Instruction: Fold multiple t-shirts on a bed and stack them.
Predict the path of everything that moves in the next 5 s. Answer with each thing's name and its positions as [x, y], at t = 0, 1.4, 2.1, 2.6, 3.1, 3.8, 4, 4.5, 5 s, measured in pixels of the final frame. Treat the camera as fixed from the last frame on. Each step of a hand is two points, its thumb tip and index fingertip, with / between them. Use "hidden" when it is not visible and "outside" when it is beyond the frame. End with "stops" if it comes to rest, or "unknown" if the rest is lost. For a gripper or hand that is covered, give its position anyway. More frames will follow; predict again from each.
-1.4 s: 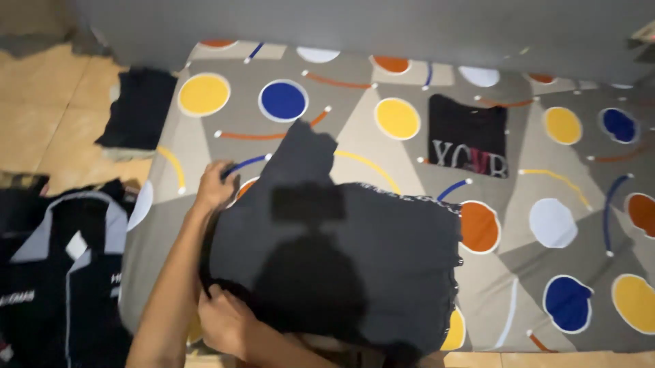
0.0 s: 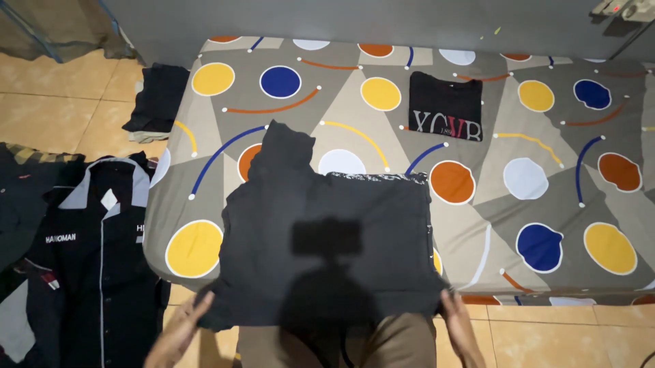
dark gray t-shirt with tree print: [327, 248] [328, 175] [327, 186] [321, 190] [321, 190] [330, 191] [328, 191] [325, 177] [327, 164]
left hand: [215, 299]/[213, 296] [237, 240]/[234, 227] [229, 277]/[222, 280] [279, 196]/[271, 181] [241, 141]/[231, 137] [241, 83]/[237, 83] [238, 85]/[235, 86] [275, 99]/[269, 93] [265, 83]/[263, 83]
right hand: [445, 291]/[437, 286] [427, 213]/[434, 206] [429, 239]/[438, 234] [377, 208]/[385, 183] [406, 153]/[412, 148] [410, 109]/[413, 115] [407, 109]/[407, 106] [407, 111]/[406, 109] [405, 111]/[409, 115]

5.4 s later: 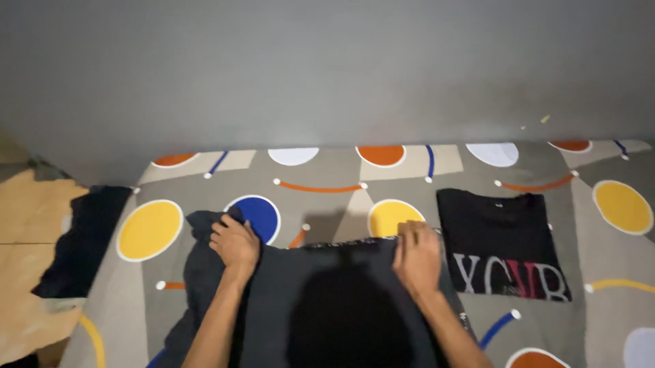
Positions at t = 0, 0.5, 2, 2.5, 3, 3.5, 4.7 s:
dark gray t-shirt with tree print: [322, 317] [301, 318] [291, 340] [290, 338] [293, 358] [331, 356] [314, 329]
left hand: [252, 225]/[236, 219] [382, 263]/[384, 237] [398, 231]/[397, 228] [400, 239]/[405, 231] [404, 235]/[402, 228] [203, 271]/[192, 251] [198, 224]/[189, 230]

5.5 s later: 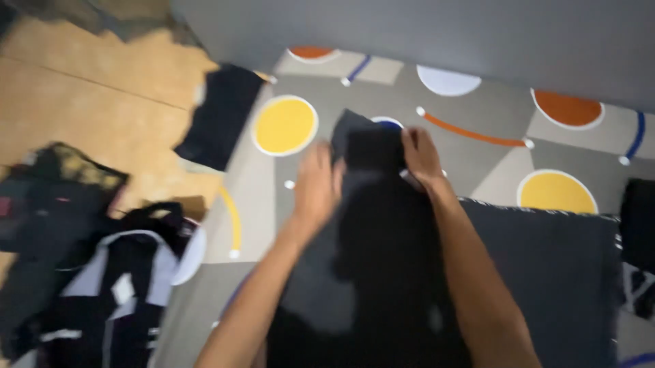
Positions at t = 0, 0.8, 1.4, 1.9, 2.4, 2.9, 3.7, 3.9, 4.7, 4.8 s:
dark gray t-shirt with tree print: [425, 286] [411, 337] [419, 301] [433, 332] [421, 331] [421, 326] [419, 274] [422, 276] [422, 310] [422, 310]
left hand: [341, 165]/[329, 147] outside/[312, 340] outside outside outside outside [273, 296]/[257, 280] [261, 300]/[252, 285] [325, 320]/[314, 282] [321, 322]/[306, 279]
right hand: [401, 133]/[405, 130] outside/[445, 355] outside outside outside outside outside/[600, 366] outside outside/[430, 340] outside/[417, 336]

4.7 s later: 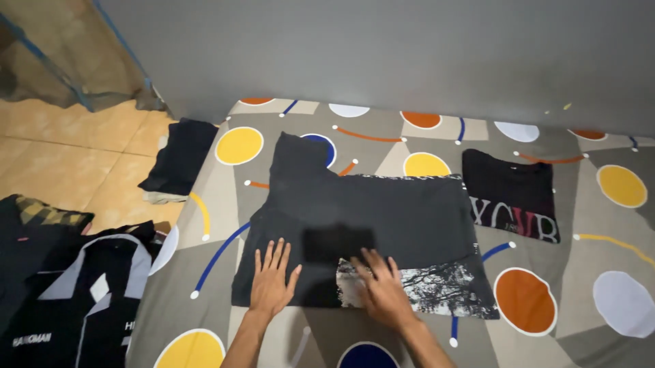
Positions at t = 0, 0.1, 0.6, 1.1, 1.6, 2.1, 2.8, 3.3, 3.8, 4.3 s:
dark gray t-shirt with tree print: [360, 240] [360, 240] [363, 243] [363, 240] [371, 237] [368, 243] [355, 241] [352, 237] [364, 242] [358, 253]
left hand: [296, 268]/[285, 244] [294, 270]/[279, 242] [296, 272]/[273, 242] [294, 269]/[264, 242] [293, 266]/[265, 240] [296, 272]/[266, 245] [285, 270]/[261, 242] [280, 271]/[265, 242] [290, 192]/[284, 178] [291, 158]/[269, 141]
right hand: [368, 281]/[366, 256] [363, 283]/[360, 258] [305, 220]/[312, 209] [274, 221]/[278, 206] [275, 209]/[274, 199] [279, 210]/[273, 197] [414, 266]/[421, 241] [466, 281]/[486, 289] [456, 215]/[460, 199] [443, 200]/[440, 175]

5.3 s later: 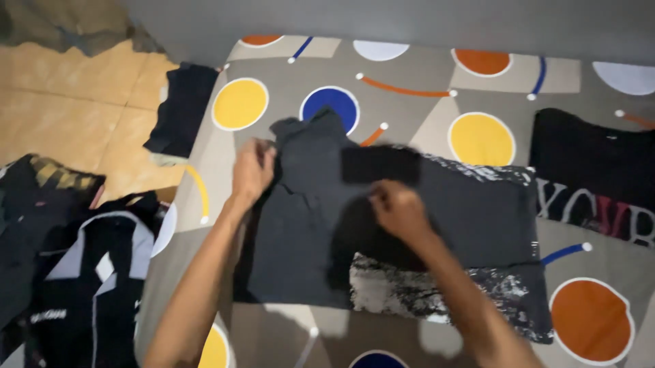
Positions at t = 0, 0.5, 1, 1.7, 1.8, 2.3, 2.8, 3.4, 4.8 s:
dark gray t-shirt with tree print: [394, 235] [392, 234] [391, 229] [388, 239] [388, 243] [400, 239] [399, 243] [394, 239] [380, 268]
left hand: [274, 151]/[265, 147] [282, 201]/[276, 192] [276, 195]/[268, 189] [264, 295]/[264, 278] [273, 283]/[269, 262] [276, 271]/[261, 237] [306, 137]/[290, 114] [289, 118]/[286, 104] [265, 218]/[261, 195]
right hand: [376, 198]/[378, 187] [320, 205]/[330, 202] [322, 209]/[330, 196] [316, 297]/[315, 285] [310, 291]/[307, 274] [315, 285]/[326, 244] [507, 197]/[514, 162] [534, 169]/[534, 160] [510, 240]/[529, 213]

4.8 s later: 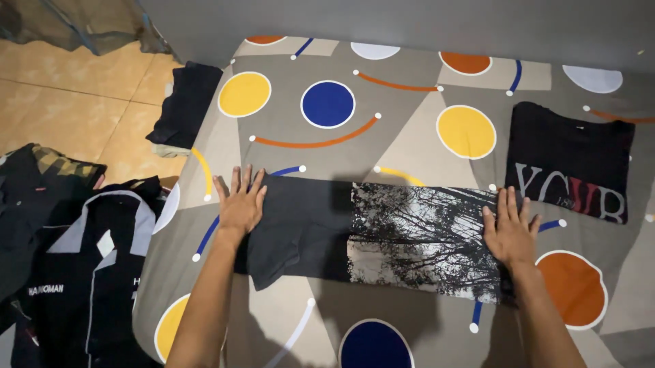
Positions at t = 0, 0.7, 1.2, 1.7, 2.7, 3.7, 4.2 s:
left hand: [265, 190]/[261, 170] [286, 214]/[273, 191] [267, 290]/[264, 274] [257, 260]/[258, 259] [266, 214]/[263, 194] [314, 215]/[300, 189] [262, 191]/[242, 178]
right hand: [487, 210]/[503, 187] [432, 217]/[432, 198] [313, 269]/[308, 264] [316, 261]/[312, 251] [319, 221]/[317, 207] [369, 216]/[378, 192] [504, 249]/[518, 233]

